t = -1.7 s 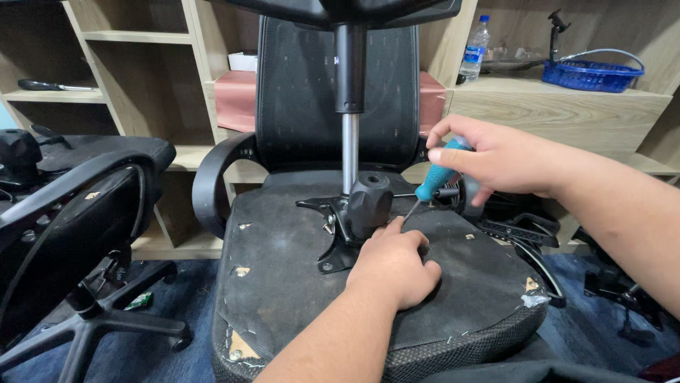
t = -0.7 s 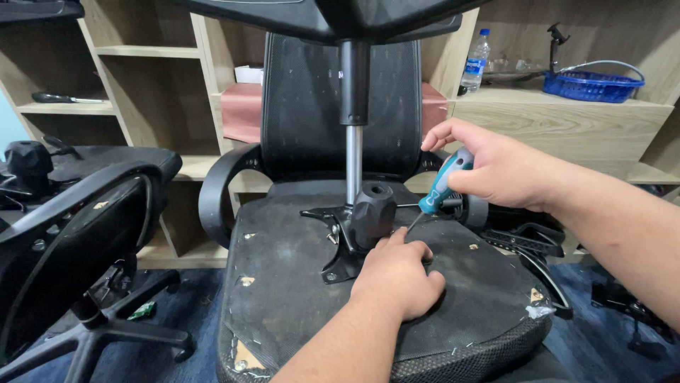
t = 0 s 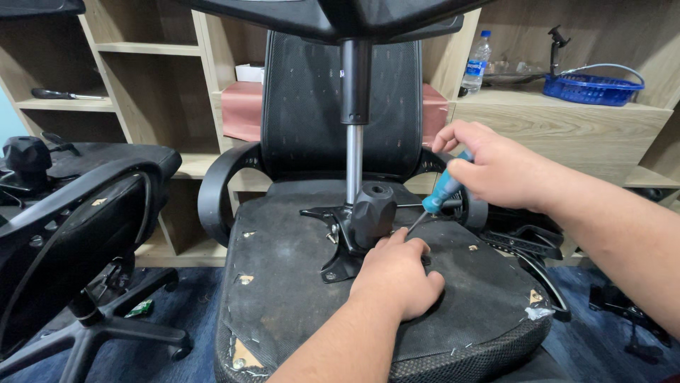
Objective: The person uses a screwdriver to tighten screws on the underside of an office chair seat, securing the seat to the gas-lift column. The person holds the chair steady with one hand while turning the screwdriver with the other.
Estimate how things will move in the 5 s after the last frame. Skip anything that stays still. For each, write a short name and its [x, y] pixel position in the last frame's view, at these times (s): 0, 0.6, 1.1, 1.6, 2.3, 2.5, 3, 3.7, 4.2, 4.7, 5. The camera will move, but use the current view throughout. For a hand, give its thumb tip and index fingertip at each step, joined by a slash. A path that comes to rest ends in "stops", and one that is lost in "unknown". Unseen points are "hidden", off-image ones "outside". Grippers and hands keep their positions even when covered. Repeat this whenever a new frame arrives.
right hand: [445, 167]/[429, 148] [442, 160]/[434, 155] [441, 168]/[434, 157] [452, 174]/[431, 162] [447, 162]/[432, 163] [450, 169]/[420, 152] [442, 163]/[426, 158] [449, 174]/[437, 162] [457, 167]/[445, 168] [449, 173]/[424, 159] [434, 173]/[409, 154]

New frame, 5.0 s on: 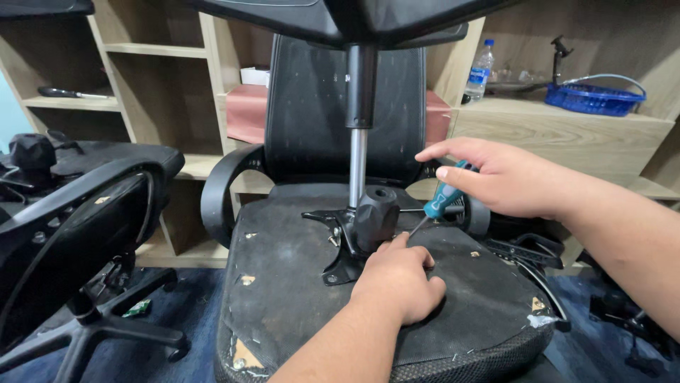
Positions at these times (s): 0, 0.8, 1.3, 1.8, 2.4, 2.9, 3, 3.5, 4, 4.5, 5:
right hand: [439, 177]/[415, 158] [449, 184]/[427, 165] [450, 173]/[429, 157] [452, 178]/[431, 161] [443, 170]/[430, 161] [460, 174]/[449, 171] [444, 184]/[418, 165] [455, 192]/[426, 167] [449, 192]/[427, 167] [452, 184]/[439, 170] [460, 178]/[442, 166]

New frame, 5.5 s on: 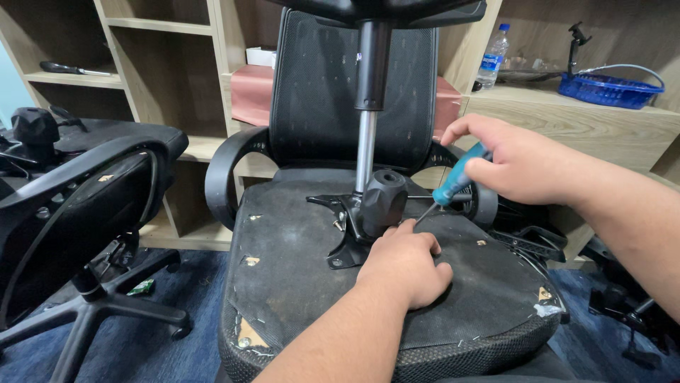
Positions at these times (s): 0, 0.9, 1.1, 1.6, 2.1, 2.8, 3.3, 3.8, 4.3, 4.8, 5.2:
right hand: [465, 168]/[440, 142] [456, 166]/[434, 140] [467, 160]/[449, 147] [465, 164]/[435, 146] [460, 171]/[436, 148] [452, 165]/[423, 146] [452, 164]/[436, 151] [459, 154]/[447, 152] [467, 163]/[459, 158] [466, 159]/[454, 158] [457, 156]/[444, 153]

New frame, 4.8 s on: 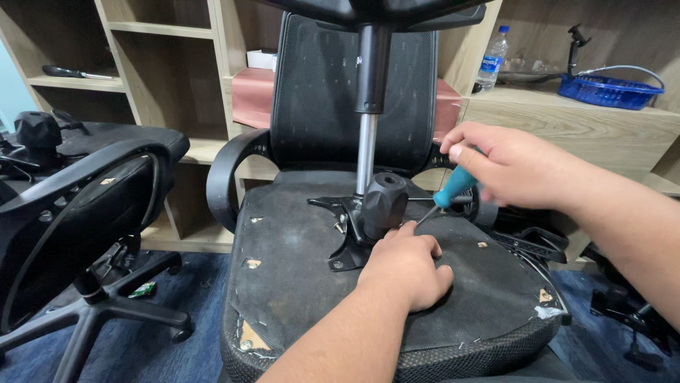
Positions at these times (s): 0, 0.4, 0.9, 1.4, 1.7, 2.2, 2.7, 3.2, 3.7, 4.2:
right hand: [467, 161]/[455, 159] [458, 158]/[445, 154] [467, 165]/[440, 146] [465, 168]/[447, 152] [463, 154]/[452, 154] [456, 154]/[453, 156] [464, 162]/[449, 152] [466, 167]/[448, 154] [460, 161]/[445, 152] [452, 154]/[449, 155]

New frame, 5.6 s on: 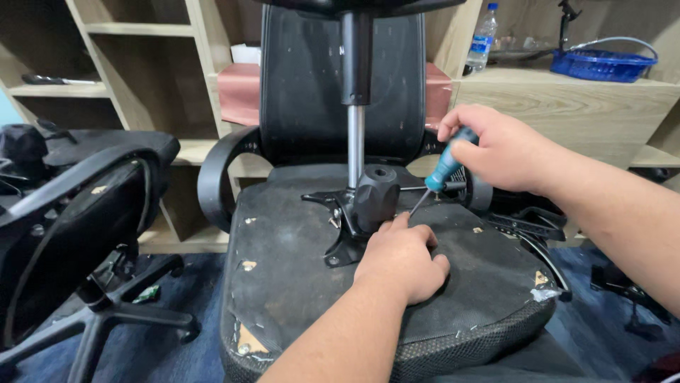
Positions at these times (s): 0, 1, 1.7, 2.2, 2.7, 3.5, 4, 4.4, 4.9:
left hand: [441, 261]/[429, 246] [442, 260]/[430, 241] [442, 260]/[428, 243] [442, 259]/[430, 244] [440, 259]/[427, 243] [436, 252]/[424, 237] [427, 235]/[405, 203] [433, 229]/[413, 220] [438, 239]/[416, 219]
right hand: [451, 149]/[441, 140] [461, 159]/[433, 142] [461, 149]/[444, 136] [450, 149]/[438, 139] [455, 145]/[442, 149] [455, 150]/[449, 140] [450, 137]/[448, 141] [462, 147]/[452, 137] [467, 148]/[455, 138]

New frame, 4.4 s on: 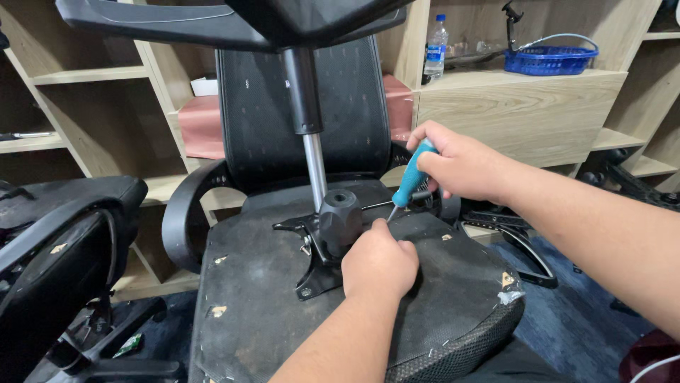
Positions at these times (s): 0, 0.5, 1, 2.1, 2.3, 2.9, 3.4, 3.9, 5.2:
right hand: [419, 160]/[410, 150] [423, 162]/[412, 152] [423, 157]/[409, 152] [418, 166]/[409, 155] [402, 151]/[411, 161] [408, 164]/[408, 164] [401, 150]/[406, 163] [417, 159]/[417, 162] [417, 164]/[404, 156]

